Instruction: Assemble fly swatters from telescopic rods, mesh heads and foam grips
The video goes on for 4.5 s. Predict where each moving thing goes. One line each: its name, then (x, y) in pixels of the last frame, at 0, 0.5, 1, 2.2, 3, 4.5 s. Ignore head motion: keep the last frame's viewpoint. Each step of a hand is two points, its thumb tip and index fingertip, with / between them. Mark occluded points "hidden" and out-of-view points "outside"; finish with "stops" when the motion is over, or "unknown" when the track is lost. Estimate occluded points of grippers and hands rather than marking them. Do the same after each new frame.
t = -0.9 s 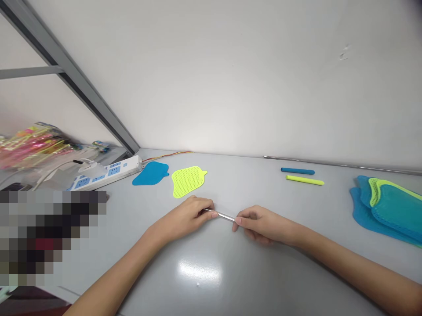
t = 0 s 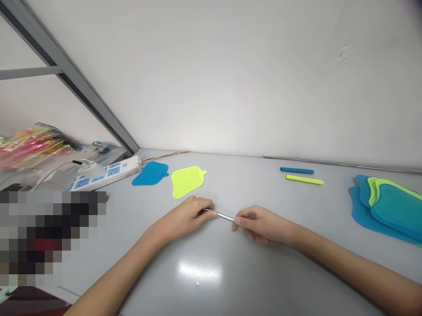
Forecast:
left hand: (218, 212)/(212, 222) (218, 212)/(211, 222) (218, 212)/(211, 223) (218, 213)/(212, 223) (228, 227)/(219, 233) (213, 214)/(200, 226)

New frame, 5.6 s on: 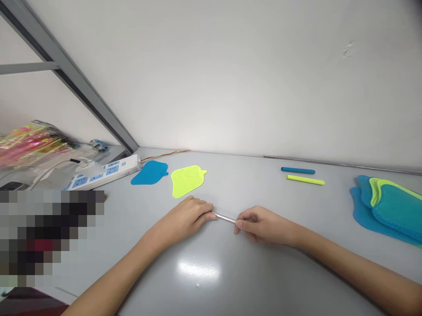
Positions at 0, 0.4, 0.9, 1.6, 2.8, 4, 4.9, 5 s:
left hand: (217, 216)/(206, 224) (221, 220)/(209, 227) (223, 218)/(213, 227) (213, 211)/(203, 223) (219, 217)/(208, 224) (212, 208)/(202, 218) (216, 212)/(206, 219) (216, 211)/(206, 220)
right hand: (239, 223)/(238, 237) (239, 223)/(238, 236) (239, 222)/(241, 237) (240, 224)/(239, 240) (241, 223)/(253, 239) (244, 222)/(261, 233) stops

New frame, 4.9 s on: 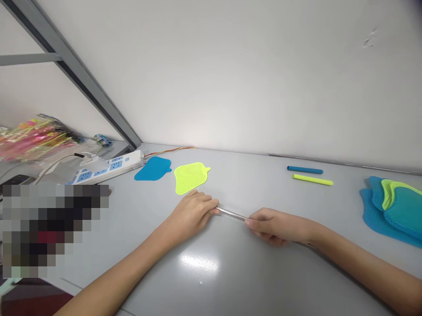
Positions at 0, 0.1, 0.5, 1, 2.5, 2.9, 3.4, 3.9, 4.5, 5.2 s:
silver telescopic metal rod: (235, 215) (235, 215) (235, 215) (233, 214) (233, 221) (235, 222) (237, 223) (237, 224) (238, 226) (237, 223)
left hand: (219, 210)/(209, 217) (219, 209)/(209, 217) (219, 209)/(209, 217) (219, 209)/(209, 216) (221, 220)/(210, 226) (222, 221)/(214, 227) (222, 221)/(215, 228) (223, 222)/(217, 228) (226, 225)/(221, 231) (232, 223)/(218, 231)
right hand: (249, 223)/(267, 234) (249, 223)/(266, 234) (248, 223)/(265, 235) (247, 222)/(263, 235) (246, 227)/(255, 240) (248, 228)/(259, 239) (249, 229)/(262, 238) (249, 231)/(261, 241) (248, 231)/(261, 241) (245, 227)/(255, 241)

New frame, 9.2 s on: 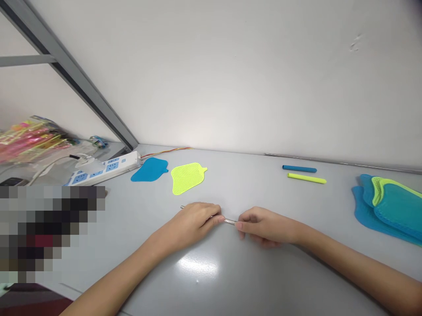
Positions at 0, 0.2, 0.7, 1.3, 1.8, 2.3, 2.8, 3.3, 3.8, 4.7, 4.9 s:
silver telescopic metal rod: (231, 221) (231, 221) (231, 222) (230, 222) (230, 221) (231, 221) (231, 223) (234, 234) (229, 227) (233, 230) (234, 232)
left hand: (223, 217)/(212, 227) (223, 217)/(213, 227) (223, 217)/(213, 227) (223, 218)/(213, 227) (223, 217)/(214, 227) (224, 218)/(215, 228) (225, 224)/(215, 230) (223, 237)/(220, 243) (226, 228)/(217, 237) (224, 232)/(219, 240) (226, 236)/(221, 242)
right hand: (239, 225)/(245, 240) (239, 225)/(245, 240) (239, 226)/(246, 240) (239, 226)/(246, 240) (240, 226)/(245, 240) (239, 225)/(245, 240) (240, 228)/(245, 242) (241, 239)/(245, 252) (237, 232)/(241, 246) (240, 235)/(244, 248) (239, 236)/(244, 249)

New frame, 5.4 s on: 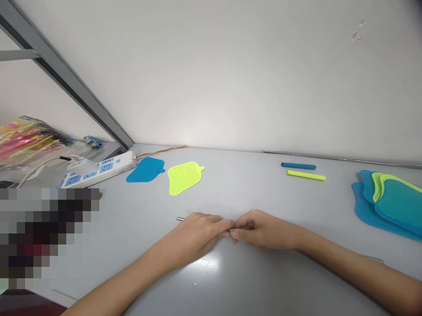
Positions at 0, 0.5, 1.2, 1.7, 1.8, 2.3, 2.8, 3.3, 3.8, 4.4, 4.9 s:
silver telescopic metal rod: (231, 229) (225, 223) (222, 221) stops
left hand: (225, 232)/(232, 237) (217, 222)/(208, 228) (203, 216)/(190, 224) (208, 214)/(195, 225) (208, 214)/(195, 225) (208, 215)/(197, 226) (209, 215)/(200, 226) stops
right hand: (236, 235)/(238, 246) (236, 229)/(237, 242) (236, 227)/(237, 241) stops

